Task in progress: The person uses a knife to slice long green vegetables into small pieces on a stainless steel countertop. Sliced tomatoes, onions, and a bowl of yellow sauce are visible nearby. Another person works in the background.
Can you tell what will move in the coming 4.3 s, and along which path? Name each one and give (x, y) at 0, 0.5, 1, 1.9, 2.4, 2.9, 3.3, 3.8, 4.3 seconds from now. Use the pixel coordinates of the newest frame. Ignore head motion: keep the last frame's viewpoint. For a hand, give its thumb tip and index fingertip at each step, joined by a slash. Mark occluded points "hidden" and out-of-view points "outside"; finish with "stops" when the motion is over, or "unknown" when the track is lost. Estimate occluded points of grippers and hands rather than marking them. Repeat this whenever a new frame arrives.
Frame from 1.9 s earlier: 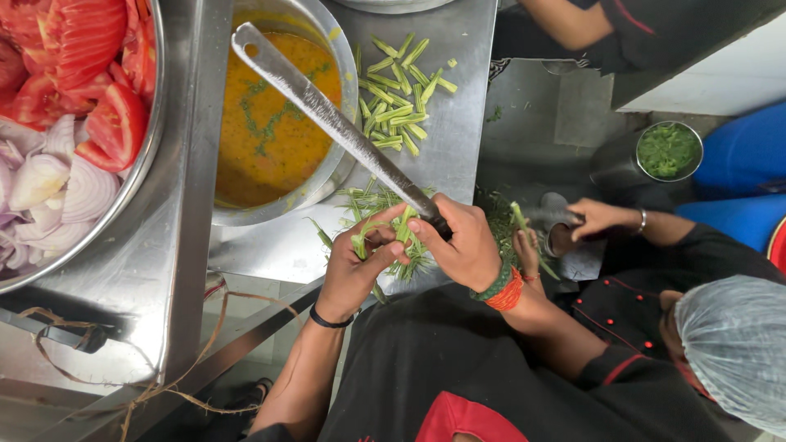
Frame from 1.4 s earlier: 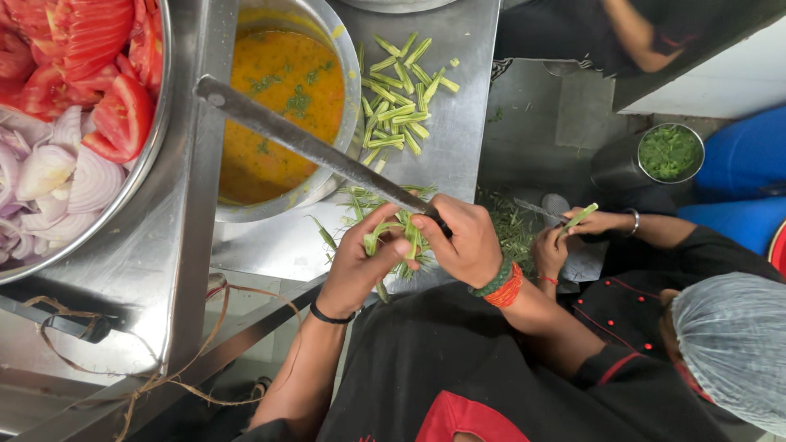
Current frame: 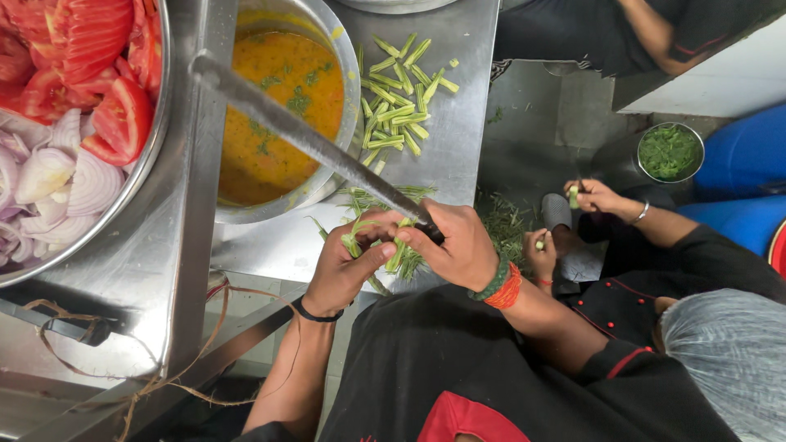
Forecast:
long knife with dark handle: (322, 150) (335, 205) (345, 265) (323, 155) (332, 196) (345, 268) (335, 136) (338, 188) (362, 121)
short green drumstick piece: (399, 246) (404, 237) (368, 205) (399, 226) (396, 234) (384, 212) (389, 214) (381, 211) (372, 208)
left hand: (393, 248)/(401, 218) (401, 242)/(407, 204) (360, 208)/(358, 173) (396, 235)/(404, 217) (396, 229)/(405, 219) (376, 210)/(380, 203) (386, 224)/(390, 213) (362, 213)/(365, 200) (363, 212)/(353, 196)
right hand: (399, 235)/(420, 228) (402, 227)/(430, 228) (385, 284)/(411, 270) (397, 230)/(419, 229) (400, 216)/(424, 217) (402, 254)/(419, 248) (395, 234)/(410, 200) (393, 256)/(401, 243) (394, 234)/(404, 225)

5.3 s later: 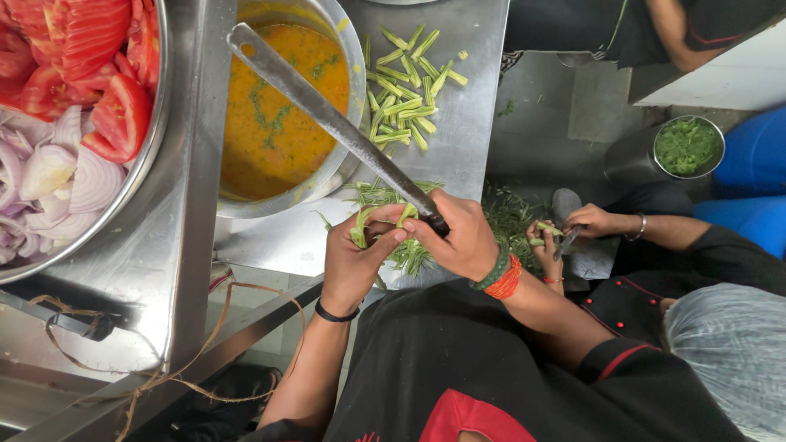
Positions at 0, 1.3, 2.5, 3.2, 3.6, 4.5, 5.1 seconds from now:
long knife with dark handle: (340, 130) (325, 184) (320, 155) (358, 149) (404, 135) (448, 131) (381, 174)
long green drumstick pod: (364, 246) (372, 248) (361, 251) (347, 239) (383, 231) (402, 224) (324, 223)
short green drumstick piece: (405, 219) (406, 217) (397, 236) (373, 205) (413, 209) (390, 160) (390, 160)
left hand: (403, 233)/(403, 208) (402, 221)/(407, 211) (399, 240)/(405, 223) (376, 211)/(366, 189) (406, 235)/(379, 218) (408, 226)/(401, 223) (303, 191)/(331, 183)
right hand: (406, 223)/(428, 216) (411, 216)/(430, 218) (402, 226)/(414, 226) (395, 245)/(410, 228) (406, 196)/(407, 194) (424, 205)/(424, 207) (402, 232)/(414, 212)

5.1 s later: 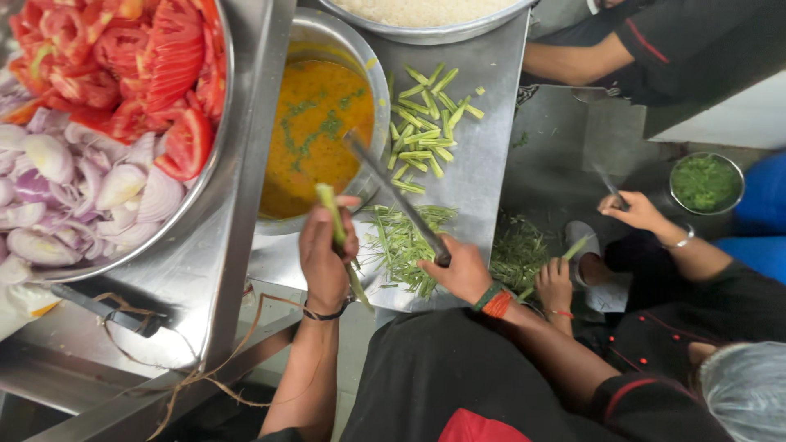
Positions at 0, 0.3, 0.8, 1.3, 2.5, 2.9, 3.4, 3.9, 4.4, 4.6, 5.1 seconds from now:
long knife with dark handle: (398, 199) (399, 182) (391, 195) (364, 183) (445, 190) (477, 153) (464, 141) (546, 161) (458, 131) (381, 135) (365, 151)
long green drumstick pod: (341, 243) (369, 262) (405, 230) (419, 227) (424, 244) (422, 254) (422, 258) (385, 260) (389, 264) (392, 264) (394, 269)
short green drumstick piece: hidden hidden hidden (442, 202) (443, 225) (439, 246) (441, 251) (495, 205) (423, 238) (426, 247) (428, 258)
left hand: (324, 212)/(351, 206) (357, 222)/(373, 219) (399, 234)/(407, 245) (420, 232)/(417, 236) (427, 243)/(429, 239) (433, 260)/(441, 250) (434, 263)/(441, 262) (404, 270)/(404, 268) (419, 249)/(424, 229) (418, 256)/(430, 233) (419, 263)/(431, 243)
right hand: (416, 255)/(428, 237) (436, 253)/(436, 230) (433, 248)/(439, 240) (436, 245)/(444, 235) (461, 240)/(464, 217) (449, 245)/(441, 236) (450, 257)/(445, 247) (514, 191)/(497, 193) (461, 222)/(459, 210) (447, 236)/(458, 236) (434, 241)/(455, 243)

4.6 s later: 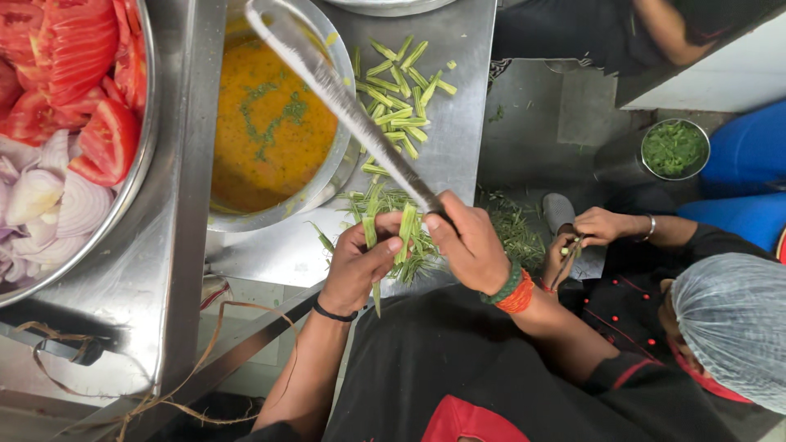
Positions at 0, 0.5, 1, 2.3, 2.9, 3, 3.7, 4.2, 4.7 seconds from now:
long knife with dark handle: (350, 117) (334, 136) (305, 201) (325, 144) (301, 205) (307, 186) (315, 149) (319, 145) (297, 179)
short green drumstick piece: (405, 232) (408, 243) (406, 239) (395, 242) (394, 253) (397, 248) (392, 239) (397, 246) (397, 251)
left hand: (398, 241)/(409, 217) (399, 248)/(411, 227) (401, 243)/(408, 227) (391, 237)/(403, 221) (393, 237)/(402, 234) (392, 234)/(404, 230) (390, 236)/(396, 222) (397, 245)/(398, 226) (399, 245)/(399, 233)
right hand: (426, 219)/(437, 219) (413, 226)/(435, 226) (405, 223)/(435, 225) (402, 232)/(418, 230) (399, 232)/(426, 230) (400, 229)/(425, 229) (393, 242)/(425, 232) (398, 236)/(424, 228) (397, 233)/(424, 229)

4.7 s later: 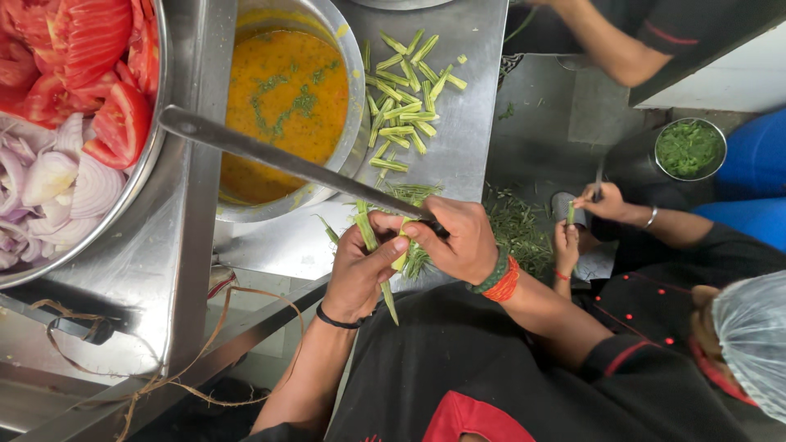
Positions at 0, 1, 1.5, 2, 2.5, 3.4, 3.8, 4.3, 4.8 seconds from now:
long knife with dark handle: (305, 171) (321, 239) (405, 104) (339, 130) (330, 167) (338, 141) (341, 129) (337, 135) (313, 182)
long green drumstick pod: (376, 258) (353, 243) (347, 241) (371, 249) (377, 255) (337, 225) (373, 251) stops
short green drumstick piece: (403, 246) (370, 211) (392, 218) (406, 227) (410, 245) (382, 196) (408, 222) (410, 227) (409, 236)
left hand: (404, 240)/(405, 227) (357, 206)/(363, 179) (364, 219)/(363, 215) (397, 240)/(402, 225) (408, 245)/(417, 235) (380, 214)/(370, 206) (403, 241)/(402, 206) (402, 247)/(406, 216) (402, 238)/(413, 220)
right hand: (403, 227)/(431, 223) (388, 272)/(414, 255) (411, 223)/(422, 204) (409, 231)/(420, 219) (412, 229)/(427, 222) (383, 277)/(408, 260) (407, 224)/(426, 209) (406, 230)/(423, 215) (413, 215)/(439, 215)

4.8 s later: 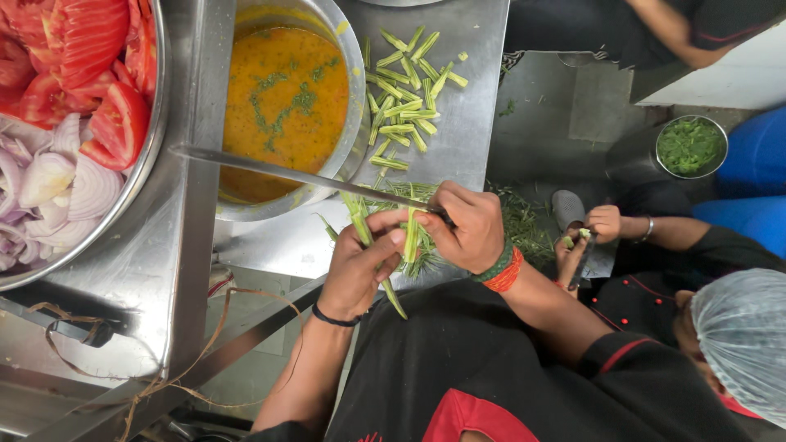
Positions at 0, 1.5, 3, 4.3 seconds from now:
long knife with dark handle: (313, 180) (382, 103) (341, 157) (364, 136)
long green drumstick pod: (372, 252) (384, 224) (385, 203) (405, 193)
left hand: (403, 237)/(414, 219) (392, 235)/(371, 221) (386, 220)/(394, 199) (406, 196)/(400, 192)
right hand: (414, 214)/(440, 213) (395, 173)/(394, 170) (415, 221)/(418, 200) (427, 218)/(438, 208)

